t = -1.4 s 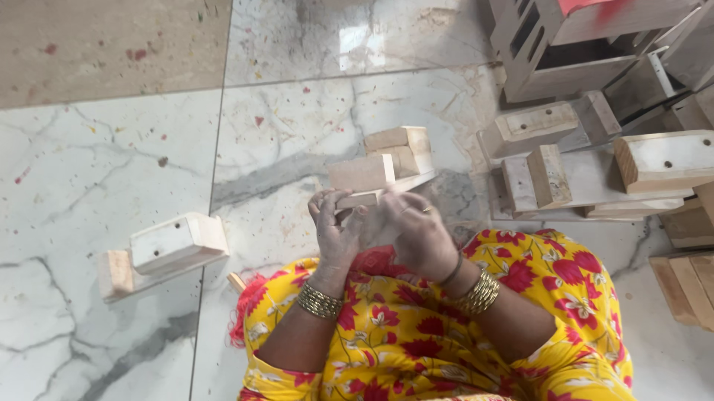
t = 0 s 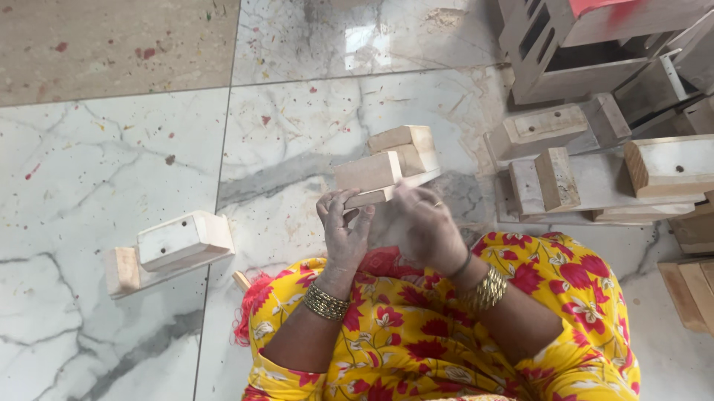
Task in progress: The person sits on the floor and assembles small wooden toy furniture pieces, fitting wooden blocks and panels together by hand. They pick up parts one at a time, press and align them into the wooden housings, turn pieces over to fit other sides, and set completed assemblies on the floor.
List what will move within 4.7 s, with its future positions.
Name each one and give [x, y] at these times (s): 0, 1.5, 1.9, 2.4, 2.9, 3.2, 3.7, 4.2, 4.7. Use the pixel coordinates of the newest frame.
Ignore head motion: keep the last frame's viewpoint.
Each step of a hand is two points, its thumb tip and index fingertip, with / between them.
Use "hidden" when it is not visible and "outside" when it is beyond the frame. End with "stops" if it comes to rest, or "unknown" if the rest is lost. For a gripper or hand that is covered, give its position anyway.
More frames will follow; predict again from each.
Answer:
pale wooden toy assembly (panel with blocks): [389, 172] [387, 170] [391, 174] [391, 177] [393, 176] [390, 176] [394, 171] [371, 185] [378, 181]
small grey sandpaper piece: hidden hidden [383, 209] [384, 217] [391, 213] [433, 185] [397, 221] [393, 215] [414, 189]
left hand: [372, 209]/[356, 190] [364, 213]/[350, 195] [369, 215]/[357, 196] [377, 220]/[367, 201] [379, 226]/[373, 207] [378, 221]/[368, 202] [380, 222]/[374, 205] [355, 213]/[340, 198] [381, 213]/[365, 180]
right hand: [419, 221]/[402, 194] [408, 236]/[385, 215] [418, 230]/[397, 202] [420, 237]/[398, 215] [422, 245]/[404, 213] [432, 209]/[425, 173] [414, 230]/[396, 209] [417, 226]/[396, 210] [413, 207]/[403, 173]

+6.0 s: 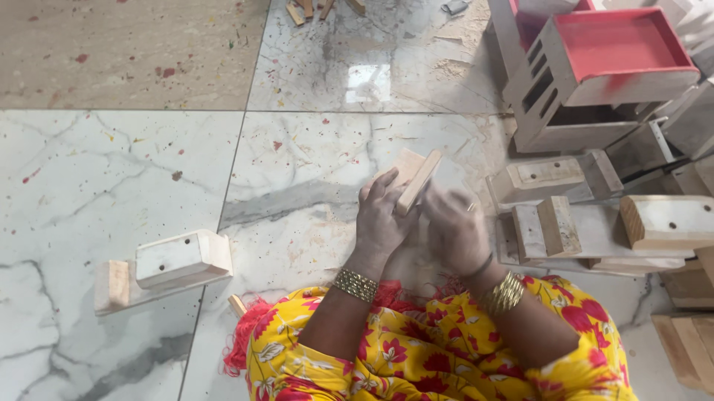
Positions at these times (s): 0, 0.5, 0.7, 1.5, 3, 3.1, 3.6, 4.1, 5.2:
small grey sandpaper piece: [430, 196] [439, 159] [400, 211] hidden hidden hidden hidden hidden [445, 174]
left hand: [417, 205]/[409, 182] [421, 209]/[412, 183] [419, 209]/[415, 186] [417, 210]/[410, 197] [415, 211]/[407, 208] [418, 208]/[413, 201] [418, 212]/[412, 206] [417, 217]/[416, 194] [422, 216]/[416, 186]
right hand: [431, 216]/[430, 203] [453, 178]/[427, 156] [430, 213]/[408, 194] [433, 212]/[409, 199] [430, 220]/[410, 197] [424, 225]/[405, 206] [436, 196]/[410, 189] [424, 211]/[405, 198] [455, 188]/[436, 167]

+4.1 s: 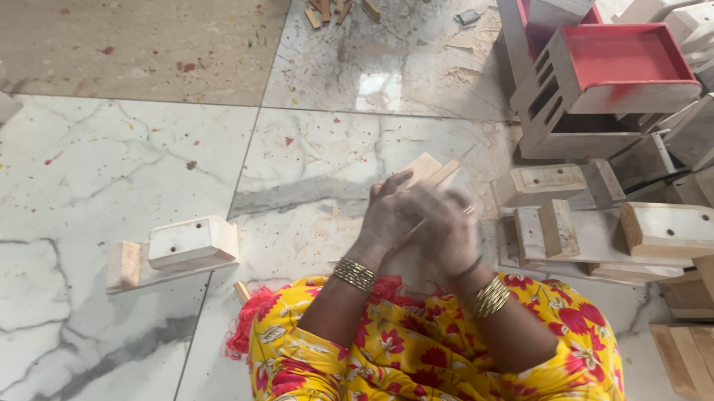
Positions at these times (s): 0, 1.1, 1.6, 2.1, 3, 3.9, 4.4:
pale wooden toy assembly (panel with blocks): [427, 180] [426, 191] [425, 192] [422, 195] [422, 191] [426, 177] [395, 174]
small grey sandpaper piece: hidden [452, 175] [446, 169] [447, 186] [440, 177] [409, 214] [454, 228]
left hand: [423, 216]/[423, 194] [428, 216]/[424, 186] [423, 216]/[418, 188] [420, 218]/[414, 191] [424, 215]/[416, 189] [419, 197]/[415, 185] [428, 207]/[403, 171]
right hand: [431, 210]/[412, 197] [461, 189]/[444, 168] [460, 183]/[446, 159] [462, 203]/[441, 183] [451, 194]/[432, 172] [419, 226]/[406, 205] [472, 247]/[456, 221]

